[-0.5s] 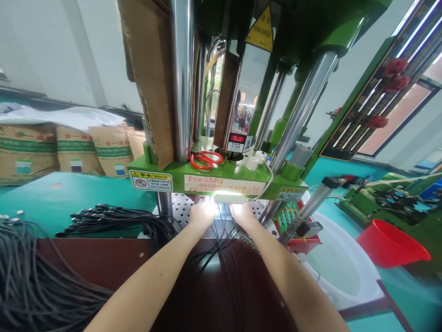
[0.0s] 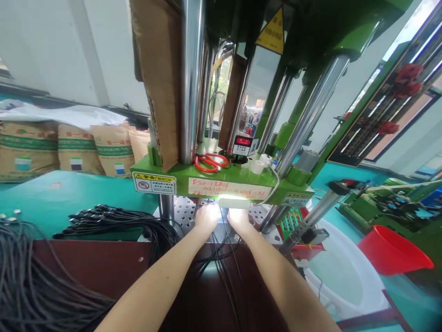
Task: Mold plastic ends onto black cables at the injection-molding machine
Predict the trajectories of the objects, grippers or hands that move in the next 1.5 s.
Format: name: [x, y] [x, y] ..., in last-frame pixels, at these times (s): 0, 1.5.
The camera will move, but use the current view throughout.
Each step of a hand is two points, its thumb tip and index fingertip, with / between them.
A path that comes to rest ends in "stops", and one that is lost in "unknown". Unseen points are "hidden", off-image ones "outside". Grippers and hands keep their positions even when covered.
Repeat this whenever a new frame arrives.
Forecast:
left hand: [212, 210]/[214, 210] [221, 211]/[220, 204]

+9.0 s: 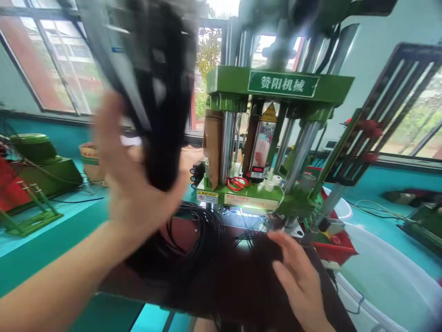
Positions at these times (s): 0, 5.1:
right hand: [280, 266]/[279, 239] [228, 246]/[223, 243]

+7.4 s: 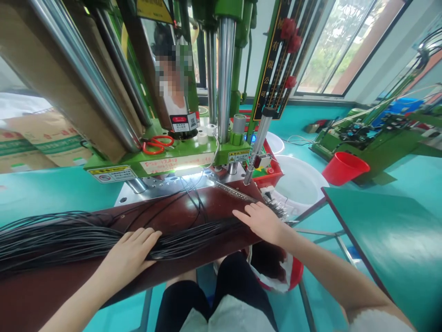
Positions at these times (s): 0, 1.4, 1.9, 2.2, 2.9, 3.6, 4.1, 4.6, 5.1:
large bundle of black cables: [117, 243] [118, 232] stops
small bunch of black cables with metal plugs: hidden hidden hidden [229, 202] [220, 190] [216, 210] [215, 217] [217, 272] [213, 264]
left hand: [149, 250]/[159, 233] [233, 213]/[223, 212] [233, 223]/[231, 223] [226, 208]/[228, 207] [228, 198]/[217, 207] [220, 221]/[219, 221] [216, 229]/[216, 227] unknown
right hand: [251, 219]/[235, 210] [250, 234]/[243, 232] [252, 229]/[246, 228] [252, 231]/[246, 230] [242, 238]/[235, 223] [230, 237]/[228, 247] [256, 215]/[236, 202] [200, 278]/[190, 282] [213, 235]/[201, 239]

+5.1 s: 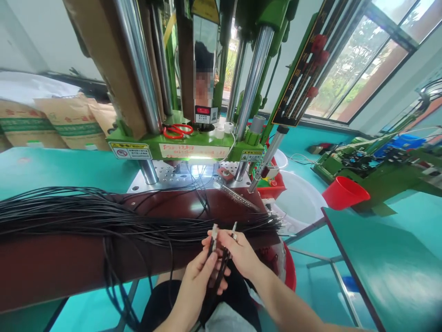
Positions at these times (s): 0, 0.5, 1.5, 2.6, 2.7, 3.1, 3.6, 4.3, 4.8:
small bunch of black cables with metal plugs: [217, 260] [222, 272] [209, 249] [221, 247] [221, 248] [209, 238] [216, 247] [210, 243] [211, 248]
metal plug holder bar: [238, 197] [238, 197] [238, 197] [234, 215] [233, 216] [237, 215] [230, 217] [228, 220] [228, 220]
left hand: [219, 251]/[223, 255] [232, 256]/[234, 272] [224, 231]/[225, 242] [239, 238]/[231, 245] [238, 239]/[230, 247] [225, 229]/[221, 236] [232, 235]/[226, 246] [220, 225]/[216, 233] [228, 228]/[218, 237]
right hand: [221, 232]/[208, 235] [222, 228]/[209, 220] [231, 214]/[221, 202] [244, 225]/[236, 216] [242, 227]/[235, 217] [245, 227]/[238, 217] [241, 232]/[234, 220] stops

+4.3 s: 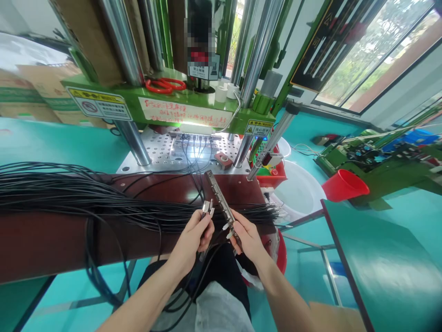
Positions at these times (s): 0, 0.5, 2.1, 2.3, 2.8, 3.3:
small bunch of black cables with metal plugs: [202, 231] [203, 236] [191, 244] [194, 241] stops
metal plug holder bar: [223, 207] [223, 208] [222, 210] [218, 208] [213, 210] [214, 213]
left hand: [213, 213]/[209, 221] [221, 216]/[211, 225] [181, 207]/[185, 210] [200, 210]/[198, 222] [202, 211]/[200, 223] [197, 210]/[190, 229]
right hand: [235, 221]/[228, 209] [234, 222]/[227, 210] [232, 222]/[225, 212] [231, 224]/[224, 213] [226, 228]/[220, 215] [229, 225]/[221, 216]

